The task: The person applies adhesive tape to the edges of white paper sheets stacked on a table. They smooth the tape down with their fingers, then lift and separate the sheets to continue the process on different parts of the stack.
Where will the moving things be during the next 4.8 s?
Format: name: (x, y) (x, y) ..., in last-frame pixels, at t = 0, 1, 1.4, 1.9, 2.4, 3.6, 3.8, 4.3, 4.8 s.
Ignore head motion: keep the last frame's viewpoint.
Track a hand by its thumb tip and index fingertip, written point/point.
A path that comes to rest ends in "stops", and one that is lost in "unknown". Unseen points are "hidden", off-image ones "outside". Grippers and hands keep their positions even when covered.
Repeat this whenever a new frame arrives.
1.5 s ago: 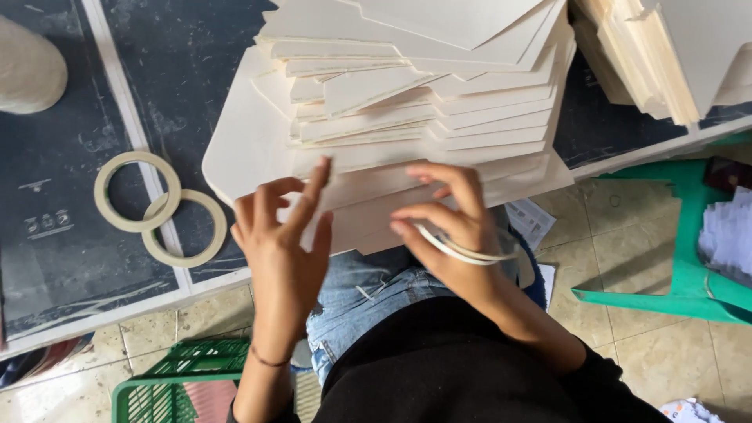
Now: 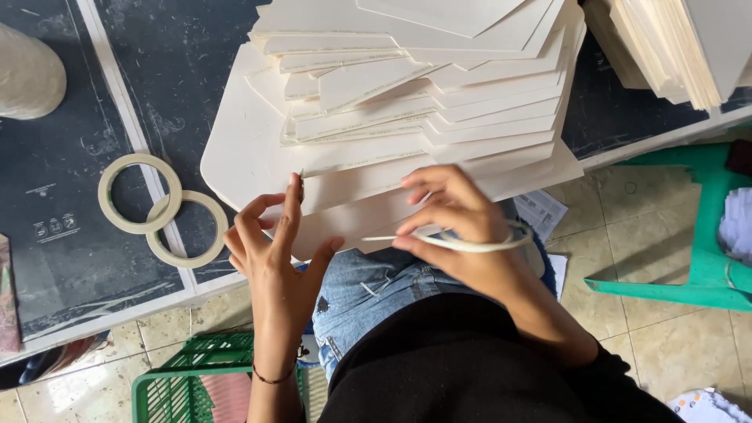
thin roll of white adhesive tape: (484, 240) (538, 221) (544, 239) (514, 225) (488, 241) (457, 259) (497, 240) (544, 202) (520, 209)
stack of white die-cut paper sheets: (417, 82) (418, 72) (429, 42) (415, 76) stops
left hand: (340, 236)/(296, 178) (444, 207)/(445, 148) (404, 99)/(474, 61) (395, 208)/(424, 176) (318, 221)/(328, 174) (329, 245)/(295, 186) (331, 246)/(297, 187) (326, 244)/(295, 189) (338, 235)/(306, 188)
right hand: (397, 242)/(402, 231) (456, 193)/(469, 190) (479, 156)/(484, 158) (442, 179)/(447, 177) (411, 214)/(410, 204) (451, 334)/(388, 204) (512, 329)/(449, 190) (457, 198)/(469, 193) (439, 199)/(464, 196)

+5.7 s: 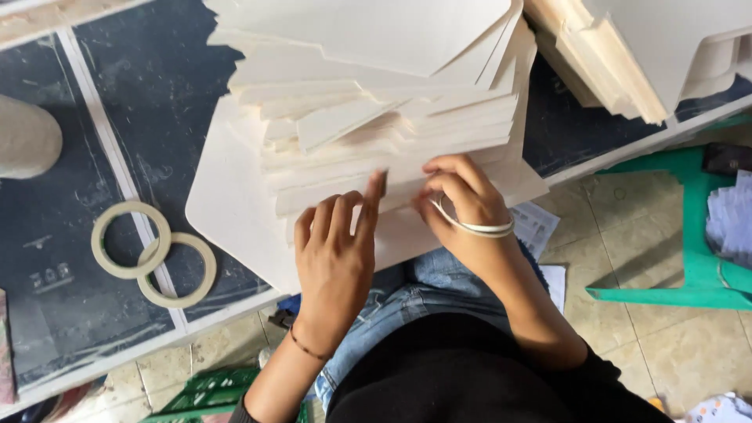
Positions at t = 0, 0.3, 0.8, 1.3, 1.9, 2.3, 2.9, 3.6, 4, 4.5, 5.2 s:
thin roll of white adhesive tape: (479, 223) (478, 243) (430, 270) (385, 273) (419, 264) (485, 235) (490, 213) (522, 204) (472, 216) (475, 270) (381, 266)
left hand: (345, 214)/(378, 174) (371, 239)/(396, 199) (291, 250)/(275, 202) (302, 265)/(265, 216) (308, 267)/(276, 218) (309, 268)/(281, 221) (310, 268)/(278, 224) (357, 160)/(375, 112) (348, 226)/(367, 189) (342, 234)/(369, 208) (290, 263)/(271, 219)
right hand: (417, 199)/(428, 197) (419, 205)/(423, 205) (363, 254)/(365, 249) (325, 266)/(326, 263) (363, 321)/(344, 213) (450, 298)/(422, 218) (412, 220)/(436, 216) (419, 175)/(450, 178) (416, 193)/(419, 193) (405, 239)/(405, 236) (316, 262)/(322, 261)

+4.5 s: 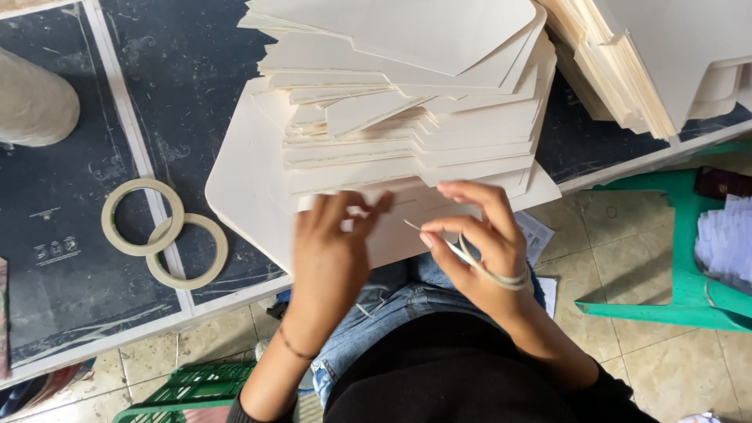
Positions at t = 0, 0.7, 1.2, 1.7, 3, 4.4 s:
thin roll of white adhesive tape: (493, 263) (395, 258) (394, 258) (396, 257) (482, 254) (519, 230)
left hand: (358, 224)/(387, 201) (305, 251)/(291, 204) (304, 246)/(295, 205) (302, 248)/(296, 204) (317, 250)/(305, 203) (371, 181)/(413, 148)
right hand: (425, 230)/(426, 227) (331, 251)/(337, 250) (331, 249)/(339, 249) (330, 253)/(334, 252) (473, 346)/(407, 213) (442, 191)/(459, 187)

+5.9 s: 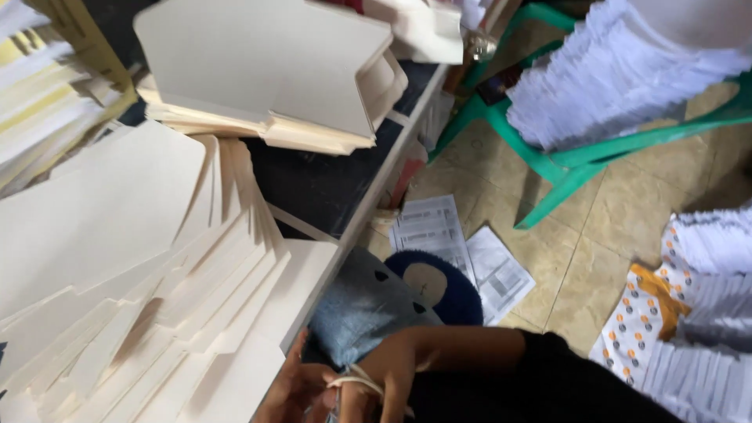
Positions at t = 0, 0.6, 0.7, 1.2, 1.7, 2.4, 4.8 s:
thin roll of white adhesive tape: (370, 385) (368, 356) (369, 333) (377, 309) (397, 210) hidden hidden
stack of white die-cut paper sheets: (129, 276) (129, 276) (129, 276) (129, 276) (129, 276) (12, 214) outside
left hand: (319, 391)/(298, 330) (355, 348)/(347, 279) (355, 345)/(349, 285) (364, 315)/(342, 271) (315, 326)/(242, 289) (38, 290)/(1, 243) outside
right hand: outside (421, 350)/(428, 357) (420, 350)/(427, 354) (400, 355)/(397, 349) (389, 220)/(379, 213) (247, 123)/(237, 114) unknown

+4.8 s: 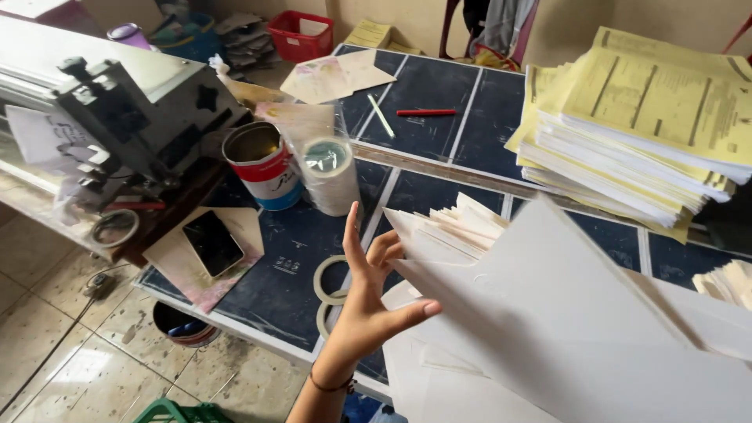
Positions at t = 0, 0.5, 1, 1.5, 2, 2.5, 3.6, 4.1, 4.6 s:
stack of white die-cut paper sheets: (570, 317) (577, 356) (588, 401) (622, 404) (572, 378) (568, 362) outside (523, 419) (544, 382)
left hand: (437, 302)/(355, 203) (448, 319)/(354, 223) (406, 326)/(353, 274) (461, 381)/(355, 237) (425, 272)/(362, 222) (457, 338)/(374, 242) (421, 366)/(398, 259) (432, 383)/(372, 271) (452, 355)/(372, 250)

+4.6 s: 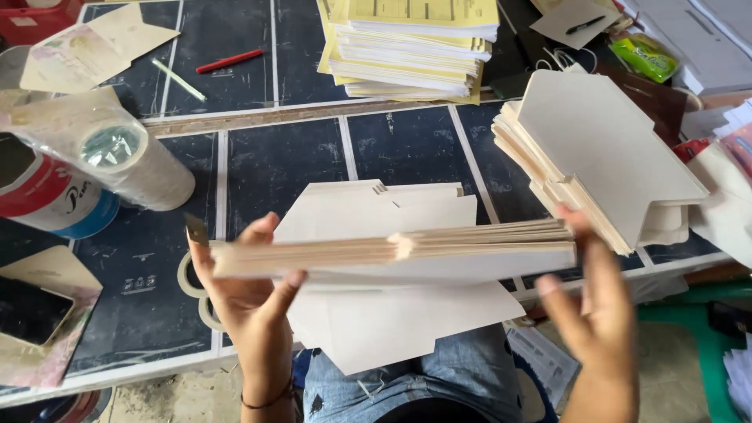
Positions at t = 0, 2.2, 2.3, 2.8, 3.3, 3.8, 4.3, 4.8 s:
stack of white die-cut paper sheets: (397, 256) (391, 255) (374, 252) (426, 140) (352, 90) (403, 154) (421, 240) (438, 256)
left hand: (312, 276)/(191, 221) (518, 304)/(462, 175) (546, 281)/(566, 202) (395, 134)/(252, 105) (262, 157)/(107, 170) (204, 229)/(136, 237) (315, 252)/(194, 193) (339, 262)/(220, 236)
right hand: (537, 283)/(583, 208) (545, 273)/(554, 262) (543, 273)/(551, 255) (515, 275)/(558, 229) (468, 257)/(462, 242) (532, 216)/(588, 176) (508, 260)/(531, 210) (517, 267)/(541, 202)

